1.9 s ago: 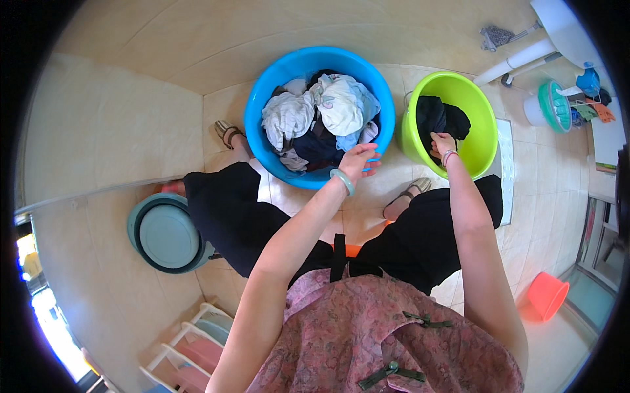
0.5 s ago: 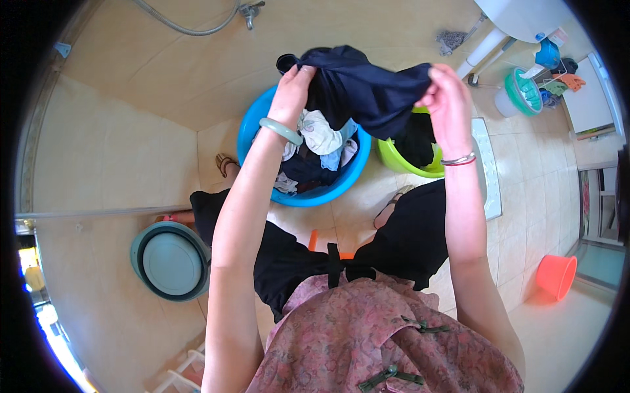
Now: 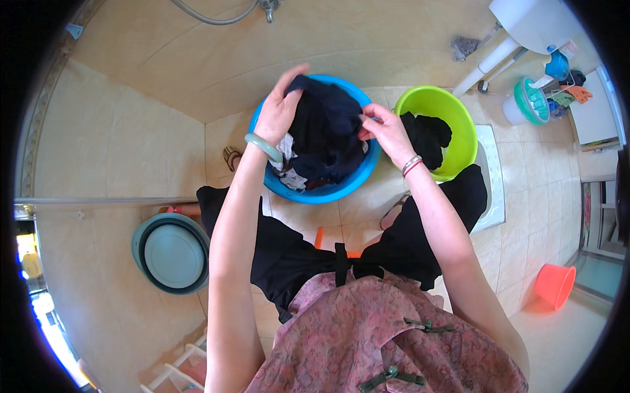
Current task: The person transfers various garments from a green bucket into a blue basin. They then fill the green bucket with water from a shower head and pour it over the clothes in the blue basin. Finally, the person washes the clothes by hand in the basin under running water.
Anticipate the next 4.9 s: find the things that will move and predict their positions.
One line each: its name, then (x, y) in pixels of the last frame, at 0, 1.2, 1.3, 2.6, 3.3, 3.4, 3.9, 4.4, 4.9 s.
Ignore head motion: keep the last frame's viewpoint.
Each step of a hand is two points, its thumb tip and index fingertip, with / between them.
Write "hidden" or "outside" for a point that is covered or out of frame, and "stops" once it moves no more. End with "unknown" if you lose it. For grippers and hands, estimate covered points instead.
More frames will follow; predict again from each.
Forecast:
navy blue garment: (325, 128) (327, 158) (327, 158) (327, 158) (327, 158) (327, 158) (327, 158) hidden hidden
black garment with white label: (428, 136) (428, 133) (426, 133) (443, 116) (413, 78) (403, 82) (314, 130) (318, 133) (318, 137)
left hand: (301, 87)/(307, 80) (414, 132)/(407, 127) (414, 133)/(406, 128) (436, 118)/(430, 113) (389, 29)/(395, 32) (365, 39)/(366, 36) (282, 84)/(281, 90) (293, 128)/(279, 116) (364, 136)/(361, 125)
right hand: (359, 120)/(358, 119) (412, 141)/(417, 138) (411, 142)/(417, 137) (473, 106)/(477, 106) (474, 100)/(463, 90) (488, 87)/(476, 78) (397, 61)/(390, 61) (342, 135)/(343, 126) (377, 125)/(371, 127)

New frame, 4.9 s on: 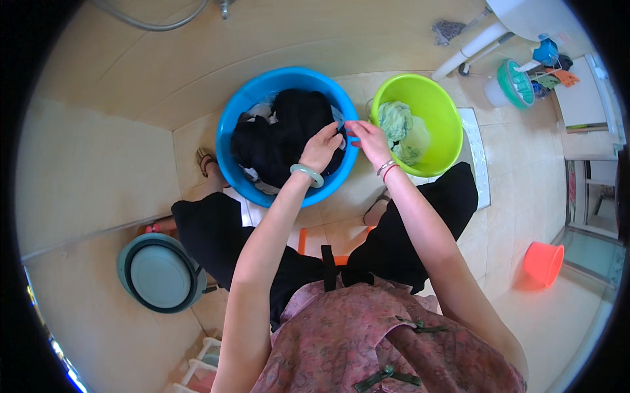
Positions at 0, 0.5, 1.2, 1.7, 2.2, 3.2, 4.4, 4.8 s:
white and blue patterned garment: (395, 121) (395, 121) (385, 120) (416, 105) (406, 119) (393, 95) (311, 151) (307, 157)
left hand: (340, 136)/(336, 123) (398, 126)/(389, 121) (396, 129)/(386, 123) (393, 94)/(389, 105) (398, 130)/(389, 108) (357, 96)/(347, 86) (302, 190)/(300, 174) (364, 134)/(365, 126)
right hand: (353, 123)/(347, 124) (400, 124)/(398, 125) (381, 133)/(386, 139) (434, 109)/(429, 111) (408, 140)/(413, 145) (433, 72)/(421, 67) (309, 170)/(310, 162) (404, 113)/(400, 115)

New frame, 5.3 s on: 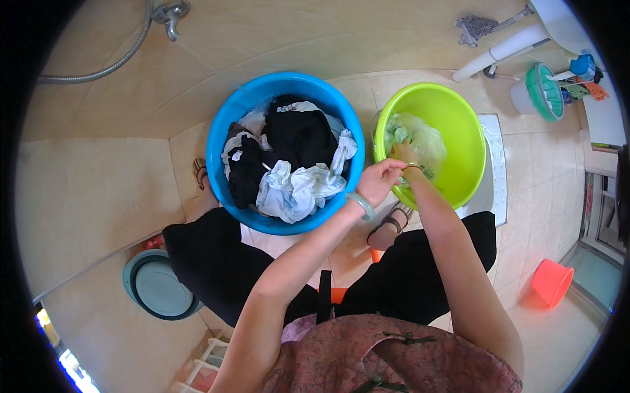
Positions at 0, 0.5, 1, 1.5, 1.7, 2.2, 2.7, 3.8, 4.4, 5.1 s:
white and blue patterned garment: (400, 138) (419, 156) (459, 149) (323, 152) (270, 148) (296, 157) (311, 156) (310, 164) stops
plain white garment: (428, 143) (428, 143) (428, 143) (428, 143) (428, 143) (428, 143) (428, 143) (423, 141) (419, 140) (452, 155)
left hand: (398, 171)/(403, 166) (404, 170)/(390, 135) (418, 124)/(420, 114) (288, 116)/(308, 96) (239, 133)/(251, 117) (303, 184)/(300, 153) (312, 190)/(312, 154) (420, 149)/(414, 127) (415, 170)/(418, 164) (446, 133)/(429, 113)
right hand: (393, 154)/(392, 150) (451, 133)/(453, 134) (544, 159)/(553, 129) (405, 140)/(400, 119) (351, 135)/(350, 116) (313, 178)/(308, 152) (316, 180)/(316, 156) (429, 142)/(440, 139) (432, 143)/(435, 145) (491, 190)/(493, 187)

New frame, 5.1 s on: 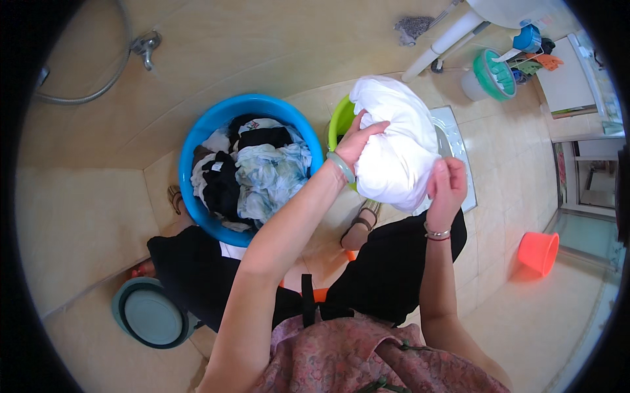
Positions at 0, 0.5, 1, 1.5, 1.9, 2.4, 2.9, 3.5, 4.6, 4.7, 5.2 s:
plain white garment: (396, 142) (284, 176) (249, 178) (267, 173) (269, 173) (269, 171) (264, 176) stops
long black garment: (358, 160) (358, 160) (358, 160) (358, 160) (358, 160) (358, 160) (360, 161) (391, 140) (254, 144) (227, 155) (211, 192)
left hand: (387, 124)/(373, 112) (277, 175)/(260, 167) (230, 186)/(207, 166) (261, 184)/(248, 165) (266, 189)/(252, 170) (265, 174)/(249, 156) (330, 149)/(329, 136) (361, 153)/(350, 122) (192, 164)/(209, 156) (182, 168)/(198, 154) (219, 189)/(200, 174)
right hand: (436, 164)/(439, 162) (362, 135)/(358, 133) (290, 170)/(298, 154) (266, 184)/(265, 155) (268, 188)/(266, 160) (290, 140)/(287, 128) (361, 162)/(373, 154) (420, 129)/(417, 121) (348, 103)/(343, 80) (295, 116)/(288, 89) (242, 213)/(231, 180)

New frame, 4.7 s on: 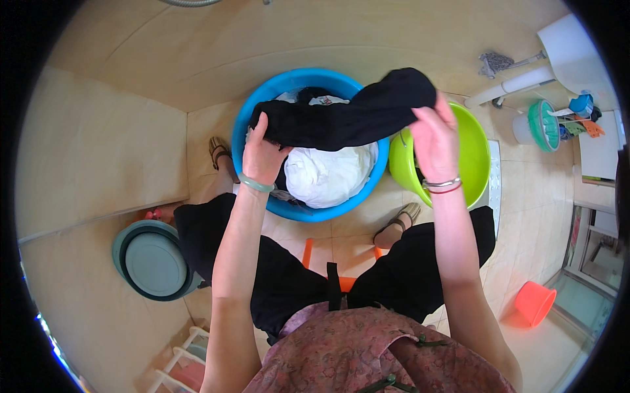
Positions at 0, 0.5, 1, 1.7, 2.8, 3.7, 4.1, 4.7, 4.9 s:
long black garment: (345, 118) (283, 152) (275, 152) (273, 158) stops
black garment with beige trim: (423, 161) (423, 161) (423, 161) (423, 161) (444, 149) (434, 124) (310, 125) (286, 111) (286, 111)
left hand: (263, 117)/(279, 109) (285, 151)/(266, 131) (298, 167)/(283, 150) (424, 135)/(423, 131) (428, 135)/(419, 126) (413, 97)/(427, 95) (284, 110)/(303, 104) (381, 126)/(383, 119) (432, 139)/(428, 132)
right hand: (418, 107)/(417, 82) (300, 183)/(301, 146) (300, 190)/(294, 163) (433, 126)/(429, 126) (465, 142)/(464, 140) (498, 126)/(500, 102) (351, 119)/(351, 107) (421, 117)/(414, 114) (445, 135)/(440, 133)

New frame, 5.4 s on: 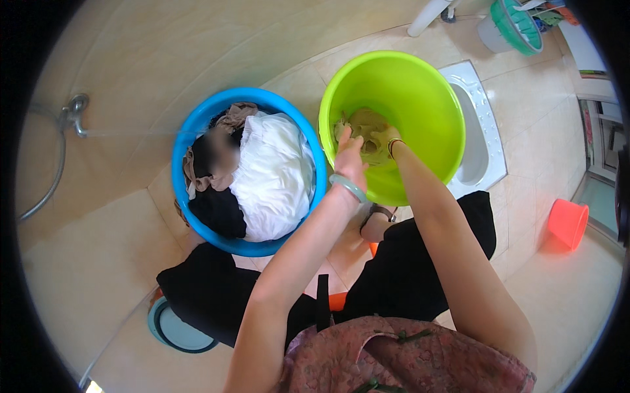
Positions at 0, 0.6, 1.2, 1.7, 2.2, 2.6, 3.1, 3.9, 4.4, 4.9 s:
beige underwear: (366, 135) (365, 135) (400, 113) (255, 145) (240, 142) stops
lime green bucket: (392, 127) (392, 127) (392, 127) (392, 127) (392, 127) (392, 127) (390, 121) (449, 104) (496, 153) (494, 192)
left hand: (358, 140)/(345, 129) (361, 139)/(348, 137) (349, 89)/(377, 93) (217, 125)/(246, 106) (218, 159)/(223, 148) (286, 145)/(274, 134) (355, 142)/(337, 128) (375, 139)/(358, 124) (469, 163)/(454, 124) (493, 235)/(492, 222)
right hand: (369, 133)/(380, 123) (371, 132)/(377, 135) (434, 110)/(446, 110) (285, 141)/(295, 133) (283, 169)/(277, 153) (384, 147)/(389, 130) (448, 140)/(457, 136) (534, 122)/(535, 123) (542, 174)/(540, 173) (541, 174)/(541, 173)

